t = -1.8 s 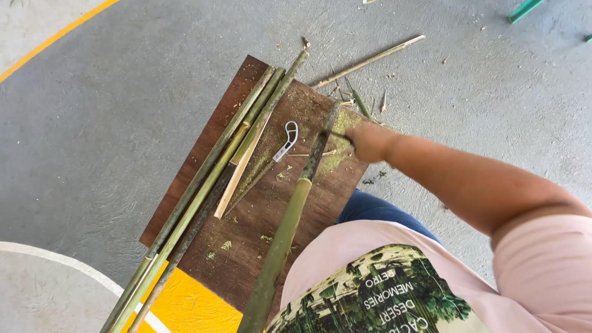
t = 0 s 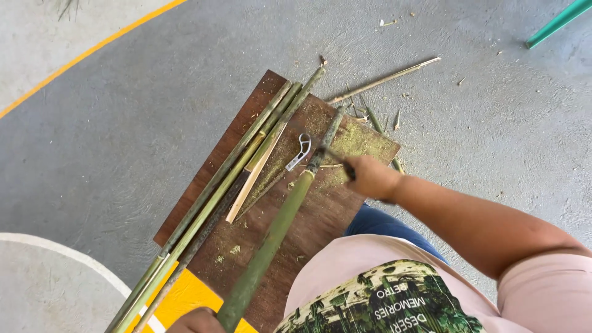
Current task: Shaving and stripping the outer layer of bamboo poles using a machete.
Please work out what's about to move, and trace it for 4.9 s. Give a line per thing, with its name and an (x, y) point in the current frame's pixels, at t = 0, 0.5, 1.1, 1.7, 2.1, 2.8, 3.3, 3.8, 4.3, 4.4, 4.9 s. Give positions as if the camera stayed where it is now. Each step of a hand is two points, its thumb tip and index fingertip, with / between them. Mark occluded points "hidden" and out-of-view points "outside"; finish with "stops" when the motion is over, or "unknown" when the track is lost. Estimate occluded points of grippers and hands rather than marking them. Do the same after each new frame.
green bamboo pole: hidden hidden (255, 217) (255, 216) (239, 226) (228, 227) (203, 228) (232, 217) (234, 201) (241, 202) (294, 194)
machete with wooden handle: (326, 152) (309, 185) (307, 160) (324, 136) (309, 157) (311, 150) (409, 85) (421, 104) (456, 71) (470, 65) (496, 45)
right hand: (345, 189)/(348, 184) (342, 199)/(340, 197) (338, 190)/(339, 188) (344, 170)/(339, 166) (329, 186)/(327, 185) (337, 174)/(332, 170) (380, 125)/(386, 127) (382, 108)/(384, 118) (430, 66)/(425, 79) (447, 56)/(438, 72) (477, 32)/(464, 45)

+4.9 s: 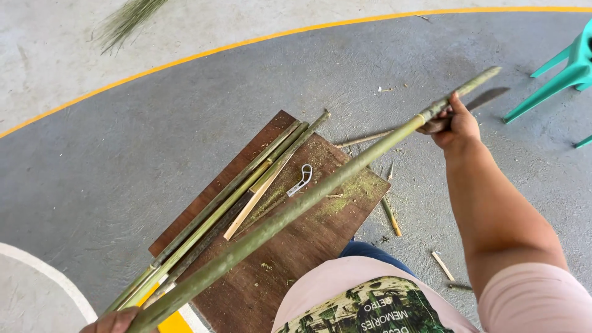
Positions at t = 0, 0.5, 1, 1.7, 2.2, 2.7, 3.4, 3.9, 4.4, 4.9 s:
green bamboo pole: (298, 207) (290, 213) (299, 208) (304, 209) (299, 211) (299, 214) (302, 230) (294, 224) stops
machete with wooden handle: (470, 105) (391, 129) (292, 231) (344, 173) (323, 195) (299, 203) (351, 177) (321, 197) (305, 204) (325, 202)
left hand: outside (170, 327)/(193, 317) (216, 294)/(226, 299) (227, 309)/(224, 312) (227, 306)/(225, 306) (211, 312)/(212, 317) outside outside outside outside
right hand: (454, 94)/(446, 104) (377, 161)/(380, 160) (333, 238)/(338, 232) (358, 205)/(357, 204) (348, 218)/(348, 217) (338, 221)/(339, 220) (364, 210)/(362, 207) (351, 220)/(351, 216) (347, 223)/(346, 219) (351, 220)/(351, 215)

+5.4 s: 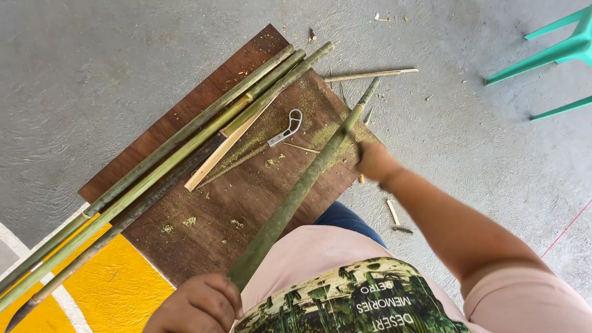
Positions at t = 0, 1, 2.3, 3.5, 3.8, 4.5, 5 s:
green bamboo pole: (298, 194) (280, 185) (304, 177) (272, 172) (272, 169) (268, 172) (261, 170)
machete with wooden handle: (346, 131) (350, 117) (322, 118) (355, 107) (314, 122) (316, 117) (280, 136)
left hand: outside (189, 315)/(173, 312) (209, 313)/(203, 315) (157, 254)/(155, 282) (149, 269)/(153, 284) (124, 261)/(136, 275) (123, 256)/(133, 265)
right hand: (359, 166)/(360, 163) (361, 134)/(356, 145) (344, 149)/(334, 150) (353, 137)/(344, 142) (331, 150)/(326, 157) (333, 141)/(326, 148) (313, 160)/(310, 166)

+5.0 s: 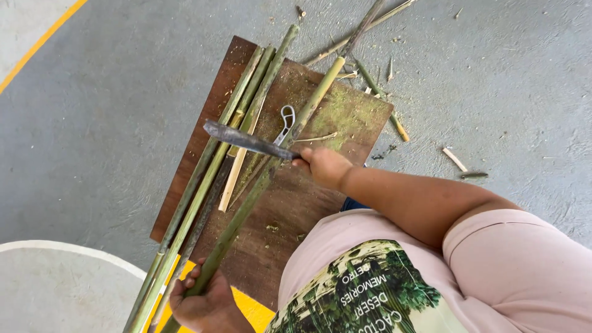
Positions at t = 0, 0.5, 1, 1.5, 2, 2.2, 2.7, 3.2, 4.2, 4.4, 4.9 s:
green bamboo pole: (264, 181) (267, 181) (267, 182) (267, 183) (262, 184) (262, 184) (267, 184) (271, 181) (265, 186) (261, 185) (251, 196)
machete with wooden handle: (264, 147) (277, 127) (285, 111) (308, 84) (292, 98) (264, 123) (274, 125) (294, 104) (309, 87) (310, 84) (291, 94)
left hand: (175, 286)/(183, 291) (180, 286)/(188, 291) (184, 287)/(192, 291) (184, 295)/(190, 299) (183, 301)/(184, 300) (181, 301)/(180, 301) (183, 292)/(189, 294) (196, 280)/(200, 273) (200, 304)/(203, 275) (209, 307)/(219, 286) (181, 317)/(203, 309)
right hand: (301, 156)/(305, 160) (310, 142)/(316, 147) (311, 135)/(310, 137) (321, 118)/(321, 124) (310, 123)/(311, 130) (295, 138)/(300, 145) (307, 139)/(313, 144) (318, 130)/(320, 132) (322, 105)/(331, 116) (324, 104)/(333, 116) (309, 118)/(317, 129)

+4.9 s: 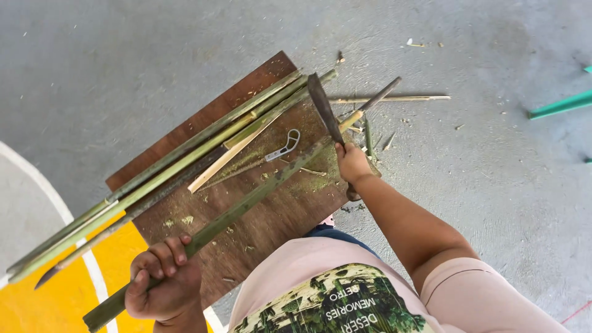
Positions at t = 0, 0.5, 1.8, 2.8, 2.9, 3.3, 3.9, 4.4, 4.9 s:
green bamboo pole: (261, 192) (272, 205) (267, 212) (260, 219) (260, 217) (259, 214) (259, 211) (265, 212) (272, 208)
machete with wooden handle: (328, 120) (330, 128) (311, 139) (318, 141) (337, 124) (345, 125) (322, 153) (308, 191) (312, 170)
left hand: (138, 280)/(161, 281) (182, 330)/(188, 315) outside/(198, 323) outside/(202, 322) outside/(204, 323) outside/(205, 317) (197, 298)/(199, 294) (202, 297)/(205, 292) (219, 314)/(215, 305)
right hand: (334, 148)/(334, 161) (343, 152)/(344, 165) (333, 165)/(333, 172) (335, 164)/(336, 171) (345, 151)/(350, 160) (355, 154)/(355, 164) (348, 194)/(344, 185) (335, 206)/(337, 198) (342, 190)/(343, 187)

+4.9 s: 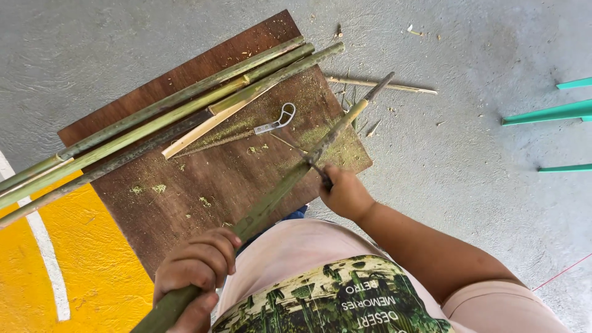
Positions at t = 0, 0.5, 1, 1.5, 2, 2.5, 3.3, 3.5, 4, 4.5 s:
machete with wooden handle: (302, 154) (305, 148) (342, 131) (351, 112) (340, 109) (322, 121) (352, 116) (311, 138) (307, 149) (318, 155)
left hand: (214, 301)/(206, 290) (222, 314)/(209, 296) (227, 309)/(215, 293) (219, 307)/(209, 292) (217, 295)/(209, 284) (224, 294)/(214, 285) (229, 300)/(218, 288) (228, 299)/(218, 287) (210, 295)/(203, 285) (191, 278)/(191, 272)
right hand: (329, 179)/(331, 176) (332, 185)/(334, 181) (352, 165)/(351, 162) (352, 164)/(354, 158) (347, 164)/(353, 162) (338, 175)/(344, 170) (346, 172)/(353, 169) (329, 180)/(336, 176) stops

